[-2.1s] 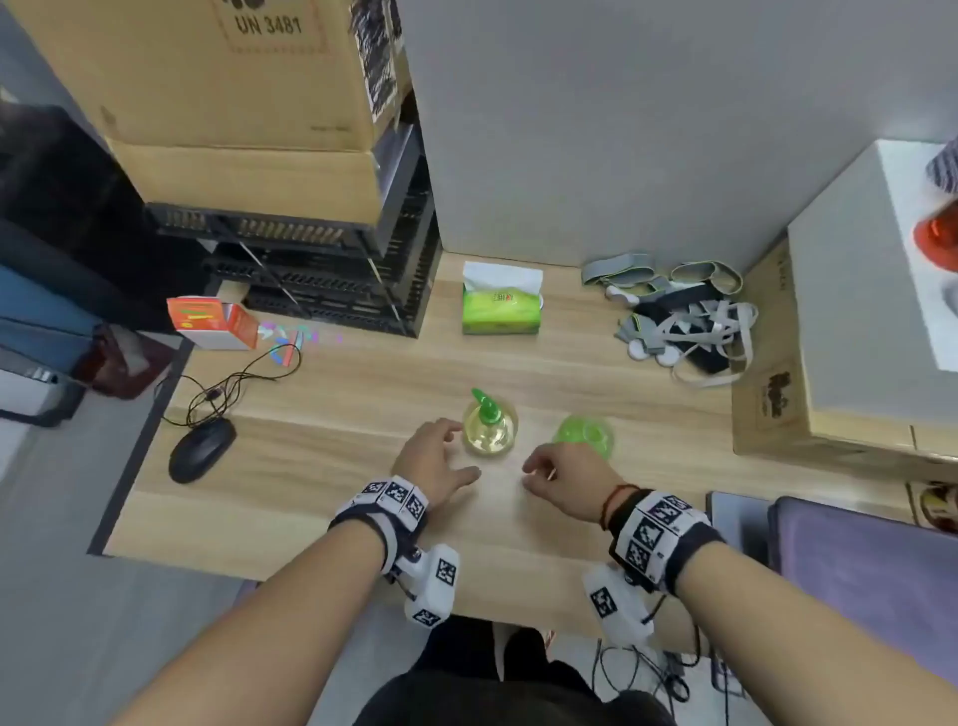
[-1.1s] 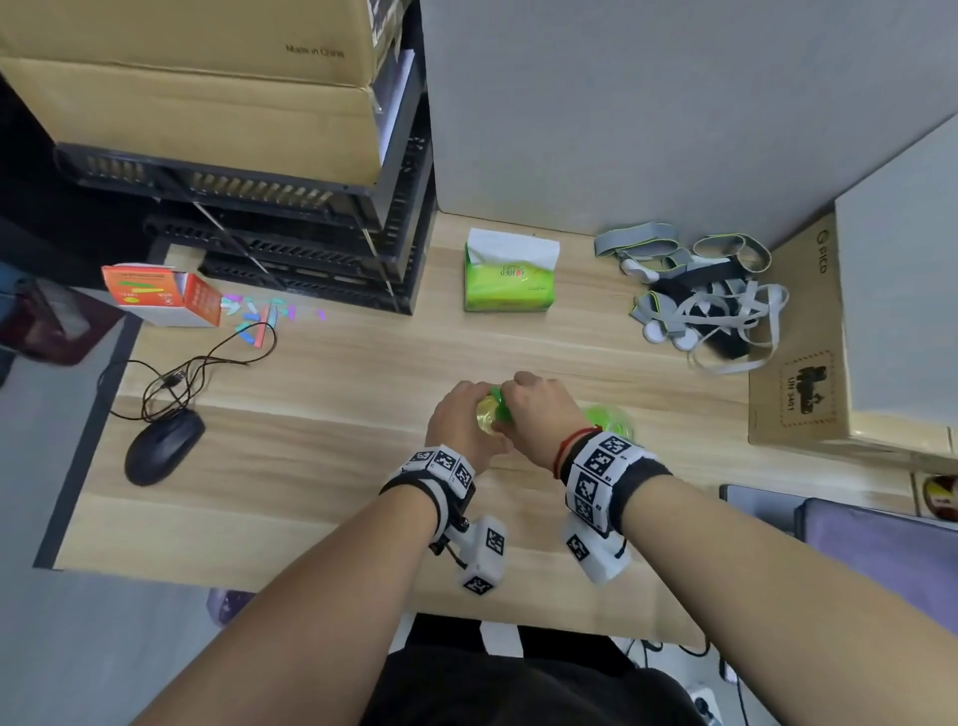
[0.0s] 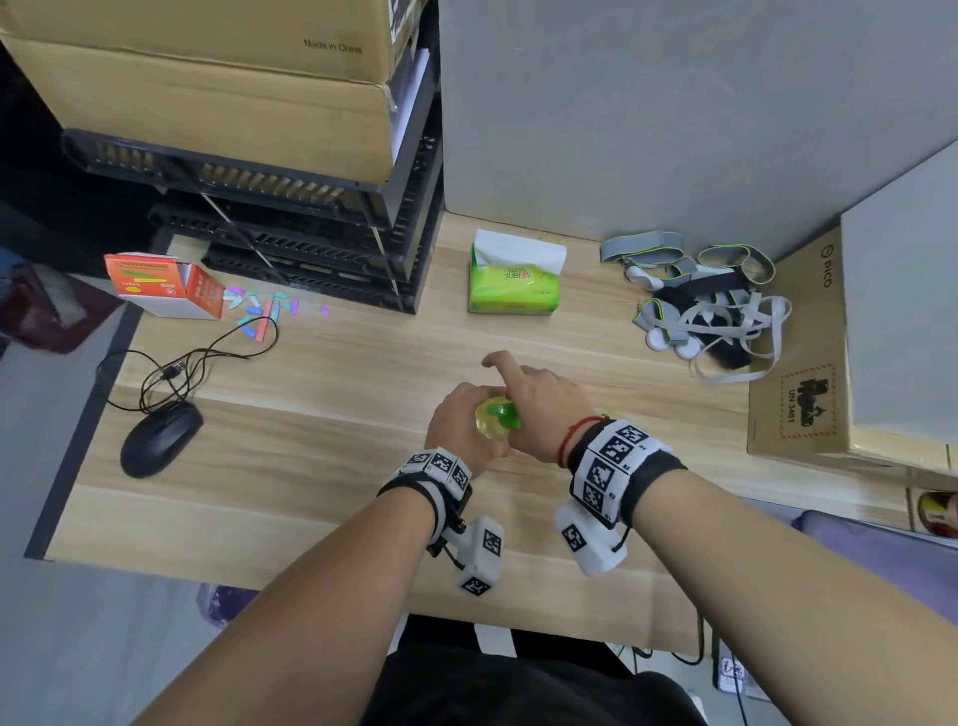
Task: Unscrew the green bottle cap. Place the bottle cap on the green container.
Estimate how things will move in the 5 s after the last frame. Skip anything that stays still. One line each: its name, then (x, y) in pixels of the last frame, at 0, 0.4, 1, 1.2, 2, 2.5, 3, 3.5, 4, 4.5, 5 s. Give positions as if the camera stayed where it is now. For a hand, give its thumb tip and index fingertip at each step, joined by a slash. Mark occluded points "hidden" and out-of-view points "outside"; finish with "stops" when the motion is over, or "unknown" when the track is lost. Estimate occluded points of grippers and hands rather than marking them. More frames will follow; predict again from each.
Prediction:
green pump bottle cap: (507, 415) (507, 423) (508, 415) (518, 405) (597, 386) (701, 410) (624, 438) (620, 441) stops
left hand: (510, 451)/(504, 400) (512, 449)/(499, 406) (511, 450)/(503, 397) (526, 448)/(506, 395) (526, 448)/(504, 387) (609, 456)/(603, 400) (617, 475)/(601, 413) (628, 472)/(599, 418) (622, 473)/(600, 428) (620, 472)/(600, 418) (616, 473)/(601, 420)
right hand: (506, 431)/(492, 370) (510, 459)/(491, 395) (501, 422)/(512, 392) (519, 414)/(517, 391) (584, 408)/(591, 380) (685, 432)/(696, 404) (631, 444)/(624, 423) (638, 443)/(628, 433) (627, 441)/(613, 421) (610, 452)/(629, 417) (625, 434)/(633, 418)

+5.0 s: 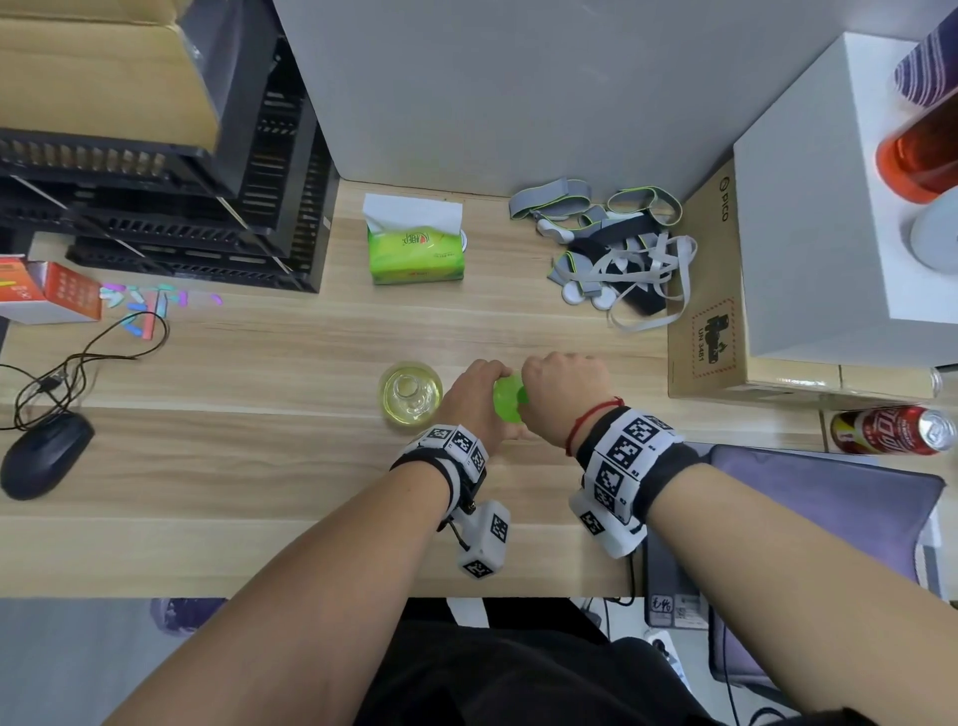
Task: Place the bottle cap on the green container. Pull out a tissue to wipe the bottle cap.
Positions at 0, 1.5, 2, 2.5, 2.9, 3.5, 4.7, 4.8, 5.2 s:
clear yellowish bottle: (410, 394) (410, 394) (410, 394) (423, 391) (384, 365) hidden hidden hidden hidden
round green container: (507, 398) (504, 400) (510, 399) (517, 378) (527, 375) stops
white tissue: (413, 213) (413, 213) (413, 213) (413, 213) (413, 213) (402, 216) (380, 253) (370, 223) (469, 320)
left hand: (528, 432)/(511, 380) (510, 416)/(510, 384) (523, 427)/(510, 376) (419, 421)/(416, 365) (406, 384)/(379, 323) (431, 222)/(371, 150) (351, 246)/(374, 253) (325, 188)/(386, 205) (449, 288)/(466, 289)
right hand: (528, 392)/(537, 375) (526, 391)/(527, 387) (527, 388)/(535, 382) (509, 335)/(545, 326) (424, 238)/(430, 218) (412, 179)/(410, 198) (381, 171)/(371, 144) (391, 231)/(382, 229) (466, 274)/(489, 291)

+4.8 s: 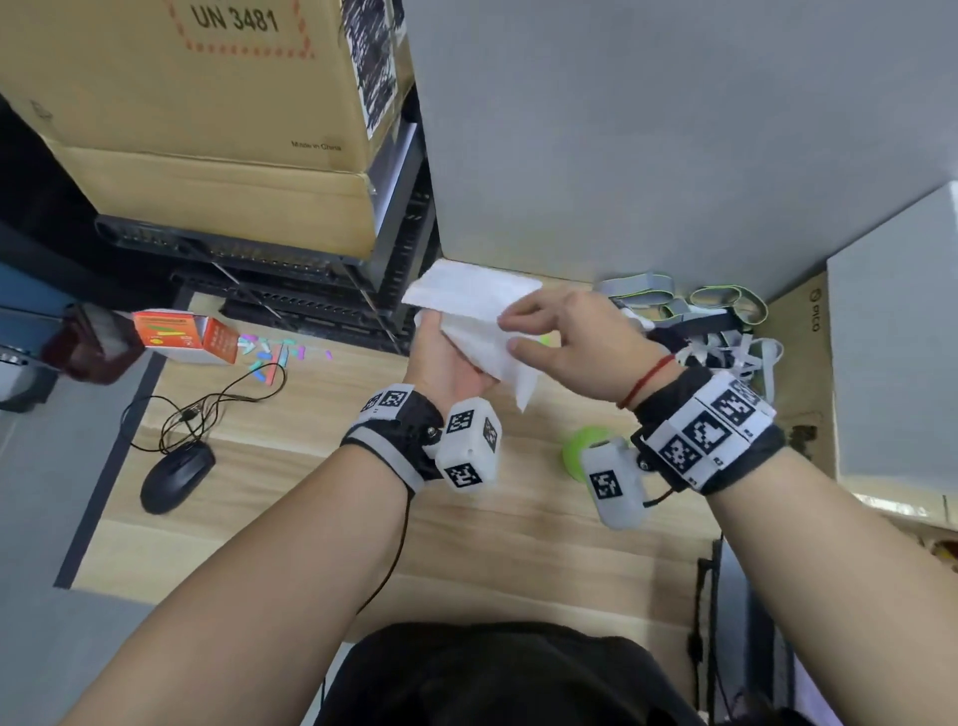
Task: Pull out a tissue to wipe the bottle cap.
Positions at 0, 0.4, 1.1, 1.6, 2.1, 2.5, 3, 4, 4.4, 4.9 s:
white tissue: (479, 314) (557, 407) (588, 476) (532, 464) (591, 476) (589, 478) (588, 478) (591, 479) (591, 480) (593, 488)
left hand: (453, 292)/(498, 305) (548, 385)/(563, 385) (604, 453)/(609, 452) (520, 458)/(541, 462) (583, 482)/(590, 466) (584, 484)/(590, 475) (588, 483)/(594, 473) (586, 481)/(592, 475) (586, 480)/(594, 472) (575, 506)/(598, 487)
right hand: (511, 341)/(500, 334) (573, 384)/(590, 397) (576, 489)/(634, 478) (639, 422)/(647, 421) (614, 440)/(619, 440) stops

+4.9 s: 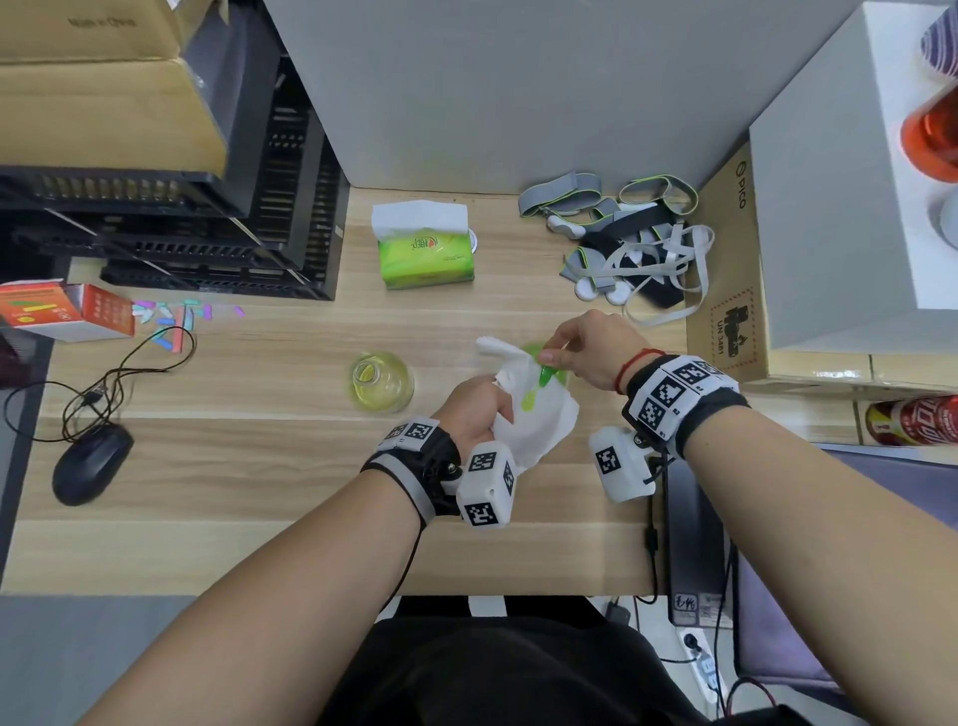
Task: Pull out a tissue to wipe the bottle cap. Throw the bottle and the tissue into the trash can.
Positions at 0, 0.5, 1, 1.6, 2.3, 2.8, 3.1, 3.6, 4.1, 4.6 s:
clear yellowish bottle: (380, 383) (380, 383) (380, 383) (380, 383) (380, 383) (380, 383) (380, 383) (380, 383) (357, 412) (154, 640)
white tissue: (531, 404) (537, 404) (538, 405) (525, 369) (544, 387) (544, 392) (519, 396) (427, 424) (242, 502) outside
left hand: (506, 421)/(528, 398) (509, 356)/(532, 381) (553, 400)/(553, 388) (523, 363)/(523, 344) (564, 362)/(557, 371) (566, 354)/(547, 356) (535, 370)/(527, 379) (411, 415)/(420, 407) (263, 515)/(259, 506) (135, 715)/outside
right hand: (537, 353)/(548, 354) (538, 352)/(549, 353) (537, 352)/(548, 353) (575, 347)/(573, 375) (558, 389)/(566, 362) (550, 371)/(550, 348) (540, 393)/(540, 345) (424, 330)/(408, 305) (371, 444)/(341, 392) (158, 676)/(134, 611)

